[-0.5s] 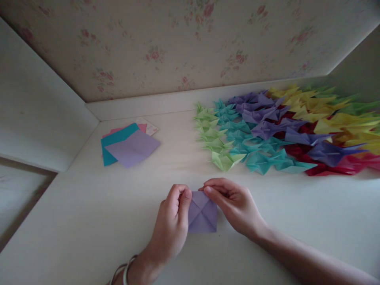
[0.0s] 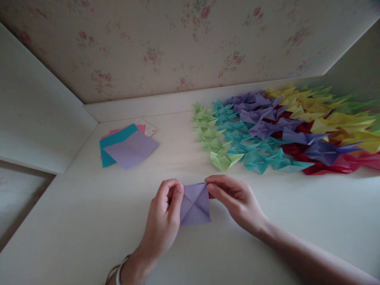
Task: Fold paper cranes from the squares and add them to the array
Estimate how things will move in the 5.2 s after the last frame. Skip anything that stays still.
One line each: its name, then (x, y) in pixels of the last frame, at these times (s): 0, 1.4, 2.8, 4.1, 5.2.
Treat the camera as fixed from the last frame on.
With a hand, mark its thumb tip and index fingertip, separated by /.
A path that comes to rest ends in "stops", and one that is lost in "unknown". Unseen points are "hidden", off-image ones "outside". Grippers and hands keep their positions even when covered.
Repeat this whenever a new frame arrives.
folded lavender origami paper: (195, 203) (200, 216) (202, 208) (199, 188) (202, 192)
left hand: (181, 186)/(183, 189) (202, 199)/(201, 199) (191, 190)/(194, 191) (185, 197)/(191, 193) (181, 193)/(192, 183)
right hand: (209, 186)/(204, 183) (202, 193)/(200, 201) (199, 203)/(200, 180) (206, 197)/(208, 177) (215, 195)/(210, 187)

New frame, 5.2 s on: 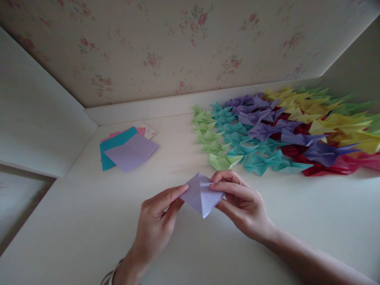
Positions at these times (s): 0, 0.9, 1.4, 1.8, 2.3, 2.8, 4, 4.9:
folded lavender origami paper: (201, 195) (196, 190) (199, 197) (201, 196) (205, 210) (202, 217) (202, 192) (201, 198)
left hand: (180, 196)/(191, 186) (175, 190)/(179, 181) (174, 193)/(180, 186) (177, 195)/(182, 186) (195, 216)/(203, 198) (196, 220)/(207, 207) (192, 205)/(200, 197) (193, 196)/(198, 196)
right hand: (213, 198)/(209, 189) (214, 193)/(204, 192) (210, 207)/(200, 194) (211, 205)/(201, 196) (213, 217)/(204, 206) (211, 218)/(202, 215) (211, 191)/(220, 217) (208, 194)/(209, 201)

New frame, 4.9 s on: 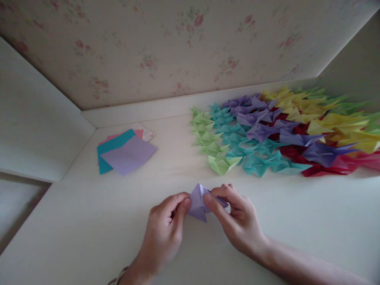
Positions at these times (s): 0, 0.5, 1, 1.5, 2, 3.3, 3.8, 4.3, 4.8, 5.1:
folded lavender origami paper: (200, 202) (195, 202) (198, 202) (194, 196) (203, 211) (195, 207) (196, 196) (193, 200) (193, 198) (195, 197)
left hand: (192, 200)/(196, 200) (194, 204)/(200, 207) (195, 208)/(201, 202) (185, 198)/(182, 189) (190, 216)/(206, 209) (196, 201)/(196, 217) (194, 203)/(195, 212) (199, 208)/(205, 208) (198, 207)/(197, 212) (195, 203)/(187, 187)
right hand: (207, 197)/(208, 205) (202, 211)/(201, 212) (205, 202)/(207, 211) (200, 205)/(198, 205) (208, 212)/(198, 197) (202, 195)/(199, 205) (203, 195)/(199, 203) (201, 198)/(199, 206) (204, 197)/(201, 201) (203, 198)/(204, 198)

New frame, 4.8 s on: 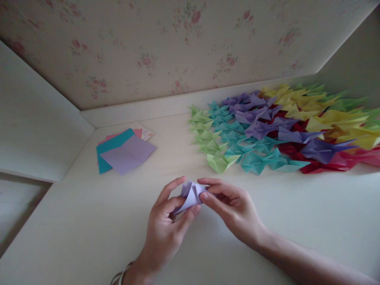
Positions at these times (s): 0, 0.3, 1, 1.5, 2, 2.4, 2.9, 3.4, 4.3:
folded lavender origami paper: (191, 196) (193, 195) (195, 197) (193, 209) (192, 205) (191, 205) (192, 206) (193, 209) (194, 208)
left hand: (196, 205)/(195, 209) (193, 201)/(186, 185) (193, 198)/(198, 193) (188, 196)/(192, 207) (186, 193)/(188, 202) (182, 192)/(183, 209) (182, 193)/(187, 204) (184, 195)/(184, 211) (184, 194)/(186, 202)
right hand: (201, 195)/(199, 199) (201, 196)/(202, 196) (199, 196)/(201, 193) (195, 201)/(196, 194) (196, 194)/(198, 192) (202, 191)/(200, 186) (194, 196)/(193, 226) (191, 206)/(192, 238) (188, 216)/(192, 249)

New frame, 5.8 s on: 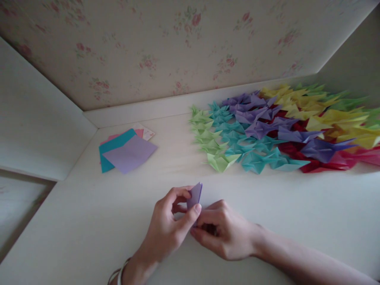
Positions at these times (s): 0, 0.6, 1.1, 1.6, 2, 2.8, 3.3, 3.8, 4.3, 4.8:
folded lavender origami paper: (195, 199) (193, 203) (203, 209) (193, 200) (192, 208) (194, 209) (196, 210) (197, 202) (194, 195) (195, 198)
left hand: (198, 205)/(194, 199) (193, 200)/(192, 186) (195, 214)/(207, 192) (185, 202)/(193, 192) (187, 192)/(187, 185) (190, 197)/(193, 194) (191, 196)/(186, 189) (193, 199)/(189, 192) (190, 199)/(193, 186) (189, 200)/(187, 186)
right hand: (198, 233)/(206, 242) (193, 210)/(199, 221) (209, 207)/(198, 196) (203, 202)/(193, 196) (204, 206)/(189, 209) (198, 202)/(195, 197) (198, 200)/(195, 208) (200, 200)/(196, 200) (203, 208)/(195, 195) (211, 209)/(198, 196)

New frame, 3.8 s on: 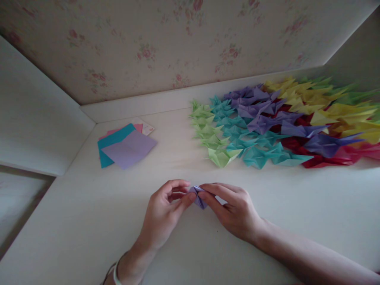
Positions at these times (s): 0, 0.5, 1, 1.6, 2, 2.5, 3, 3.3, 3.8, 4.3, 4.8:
folded lavender origami paper: (198, 197) (195, 190) (197, 193) (194, 194) (196, 194) (198, 189) (197, 206) (201, 207) (194, 201) (197, 198) (197, 196)
left hand: (194, 193)/(190, 187) (191, 194)/(194, 181) (190, 195)/(188, 181) (186, 194)/(187, 176) (192, 189)/(191, 191) (187, 197)/(193, 180) (185, 201)/(203, 184) (191, 206)/(205, 198) (186, 198)/(199, 190) (193, 204)/(200, 194) (193, 198)/(200, 195)
right hand: (202, 195)/(197, 194) (204, 203)/(196, 190) (213, 203)/(200, 191) (204, 210)/(193, 198) (201, 198)/(192, 200) (204, 184)/(193, 186) (197, 191)/(199, 206) (199, 190)/(194, 189) (200, 214)/(190, 192) (206, 200)/(196, 197) (203, 198)/(199, 200)

